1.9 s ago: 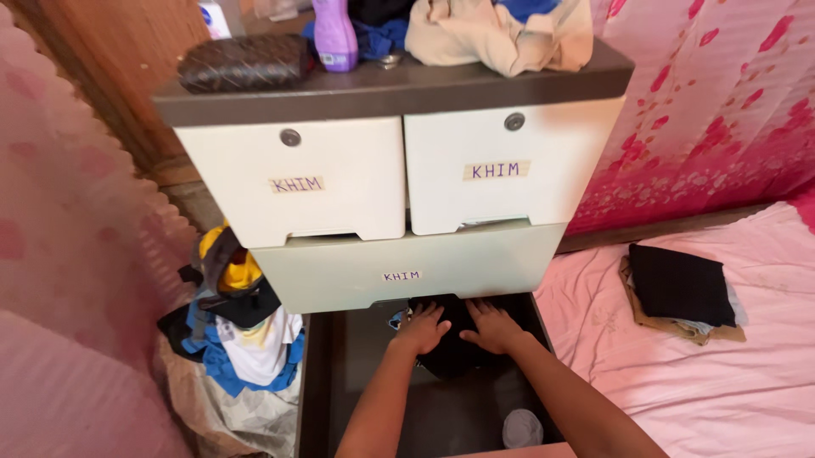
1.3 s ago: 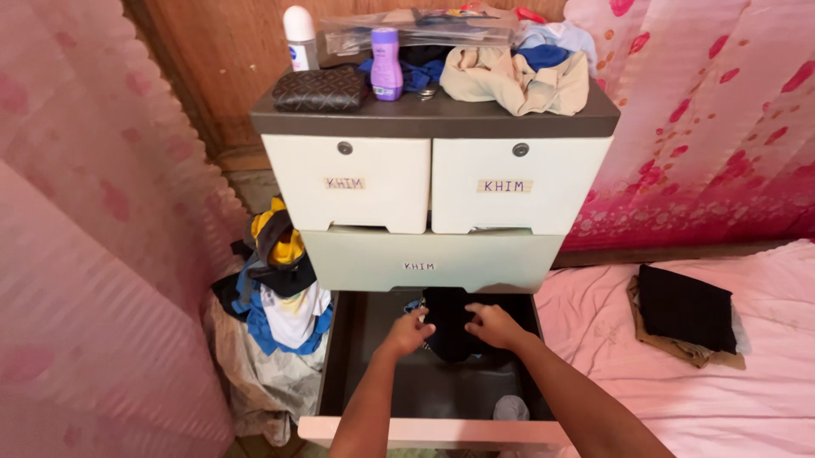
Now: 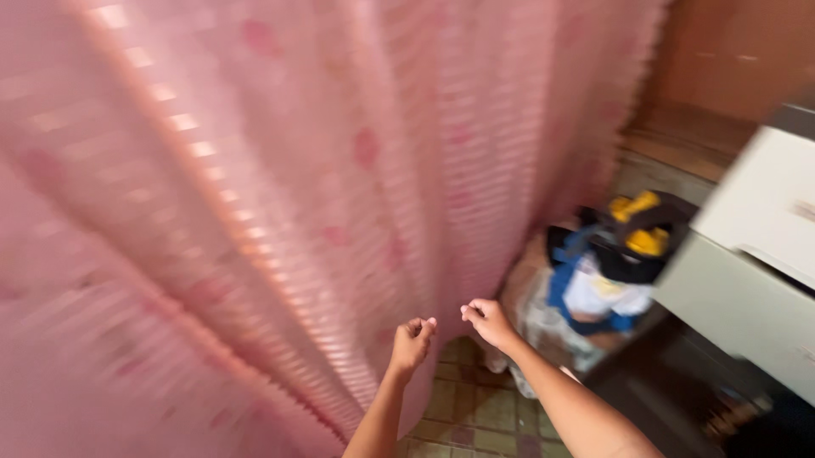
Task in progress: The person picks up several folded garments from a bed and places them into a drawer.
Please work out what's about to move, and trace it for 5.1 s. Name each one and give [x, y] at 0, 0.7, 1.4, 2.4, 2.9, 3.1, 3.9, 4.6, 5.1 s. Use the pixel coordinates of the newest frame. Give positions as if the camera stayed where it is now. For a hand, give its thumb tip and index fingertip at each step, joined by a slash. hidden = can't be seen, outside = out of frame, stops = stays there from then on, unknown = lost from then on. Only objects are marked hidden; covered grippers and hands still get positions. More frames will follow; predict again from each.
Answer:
left hand: [433, 320]/[433, 334] [304, 380]/[317, 397] outside unknown
right hand: [463, 307]/[466, 319] [324, 345]/[334, 353] outside unknown

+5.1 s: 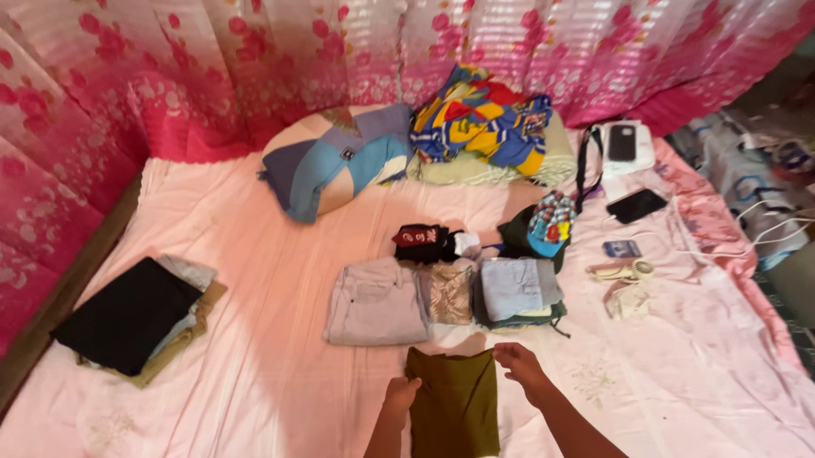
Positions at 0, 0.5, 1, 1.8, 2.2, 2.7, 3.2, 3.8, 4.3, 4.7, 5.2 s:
folded olive green shirt: [453, 403] [448, 400] [450, 395] [489, 347] [569, 293] [675, 256] [786, 219] outside hidden hidden hidden
left hand: [424, 373]/[410, 377] [434, 403]/[410, 401] [440, 406]/[434, 405] [445, 346]/[449, 339] [476, 291]/[478, 289] [529, 258]/[532, 256] [608, 226]/[597, 234] outside outside outside unknown
right hand: [496, 352]/[495, 347] [476, 392]/[497, 381] [478, 401]/[478, 392] [508, 344]/[497, 331] [561, 300]/[541, 287] [638, 281]/[615, 260] [735, 274]/[709, 253] outside outside unknown

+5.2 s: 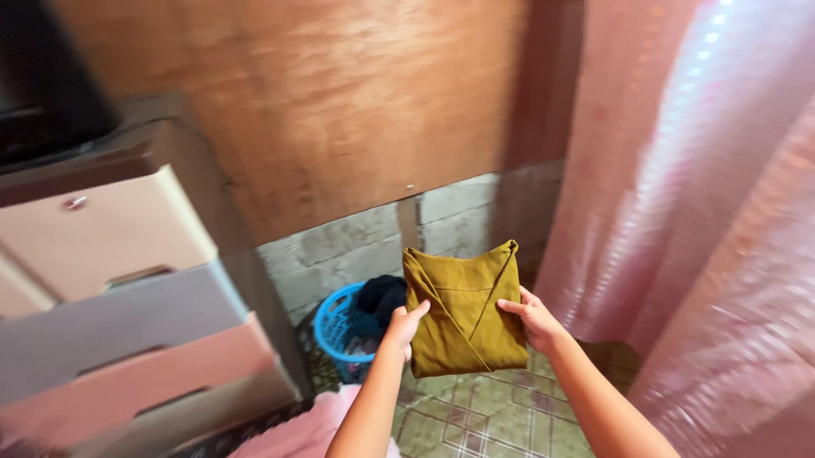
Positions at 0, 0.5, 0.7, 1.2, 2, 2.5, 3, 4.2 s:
folded olive green shirt: [466, 312] [594, 331] [683, 359] outside outside outside hidden hidden
left hand: [429, 302]/[433, 304] [555, 306]/[557, 314] [635, 327]/[639, 335] outside outside outside unknown
right hand: [499, 303]/[495, 285] [642, 332]/[641, 316] [744, 371]/[743, 350] outside outside unknown

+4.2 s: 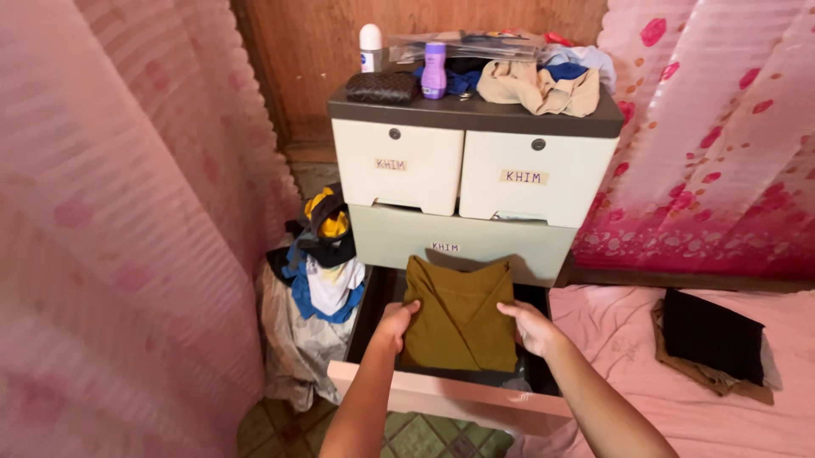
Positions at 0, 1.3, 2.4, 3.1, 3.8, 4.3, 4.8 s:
folded olive green shirt: [461, 316] [482, 330] [484, 312] [483, 316] [489, 320] [482, 317] [482, 317]
left hand: [418, 301]/[424, 305] [452, 306]/[442, 311] [460, 279]/[457, 276] [479, 293]/[480, 271] [490, 306]/[478, 275] [463, 315]/[457, 295] [452, 336]/[451, 321]
right hand: [498, 305]/[491, 301] [515, 320]/[512, 311] [512, 287]/[533, 276] [491, 295]/[506, 280] [491, 297]/[516, 283] [506, 335]/[516, 302] [505, 367]/[516, 346]

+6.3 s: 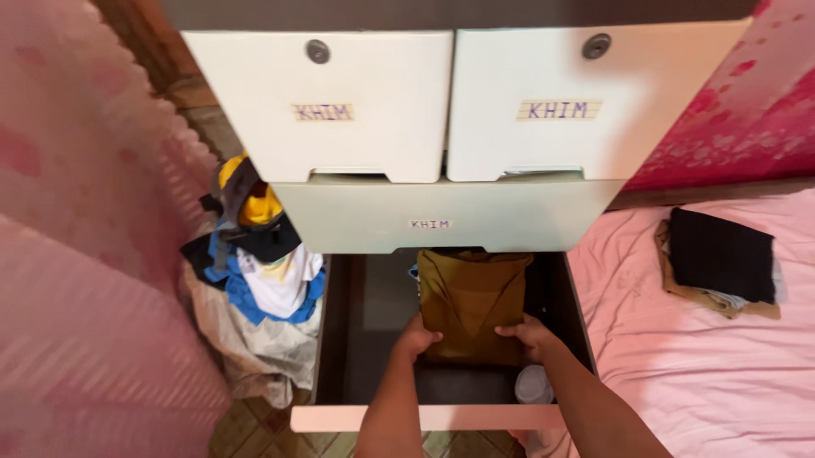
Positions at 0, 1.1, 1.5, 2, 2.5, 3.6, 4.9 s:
folded olive green shirt: [472, 308] [391, 295] [395, 287] [389, 288] [389, 288] [389, 288] hidden
left hand: [442, 336]/[434, 313] [404, 349]/[409, 297] [400, 330]/[402, 284] [411, 353]/[410, 309] [432, 370]/[436, 317] [345, 416]/[296, 380] outside
right hand: [497, 330]/[499, 314] [431, 283]/[419, 251] [423, 296]/[421, 267] [440, 325]/[433, 294] [482, 349]/[478, 309] [411, 400]/[395, 347] outside

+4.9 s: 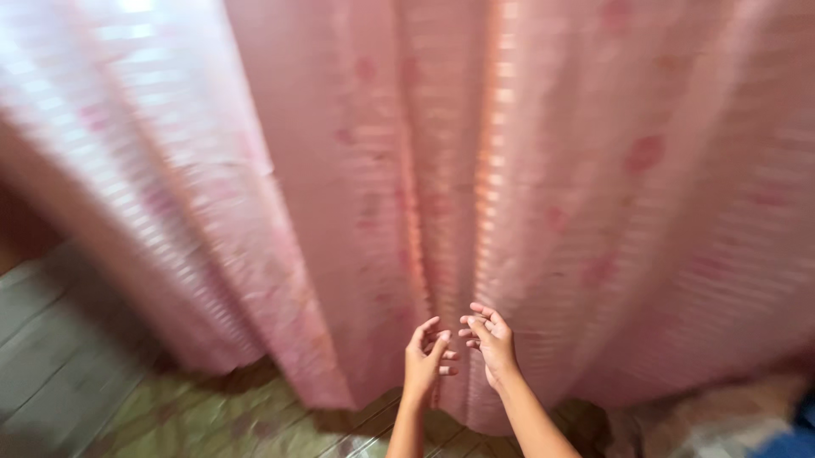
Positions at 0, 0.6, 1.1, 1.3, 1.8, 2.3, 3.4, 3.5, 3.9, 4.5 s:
left hand: [446, 335]/[438, 318] [270, 440]/[262, 426] outside outside outside unknown
right hand: [473, 319]/[472, 307] [301, 389]/[298, 376] outside outside outside unknown

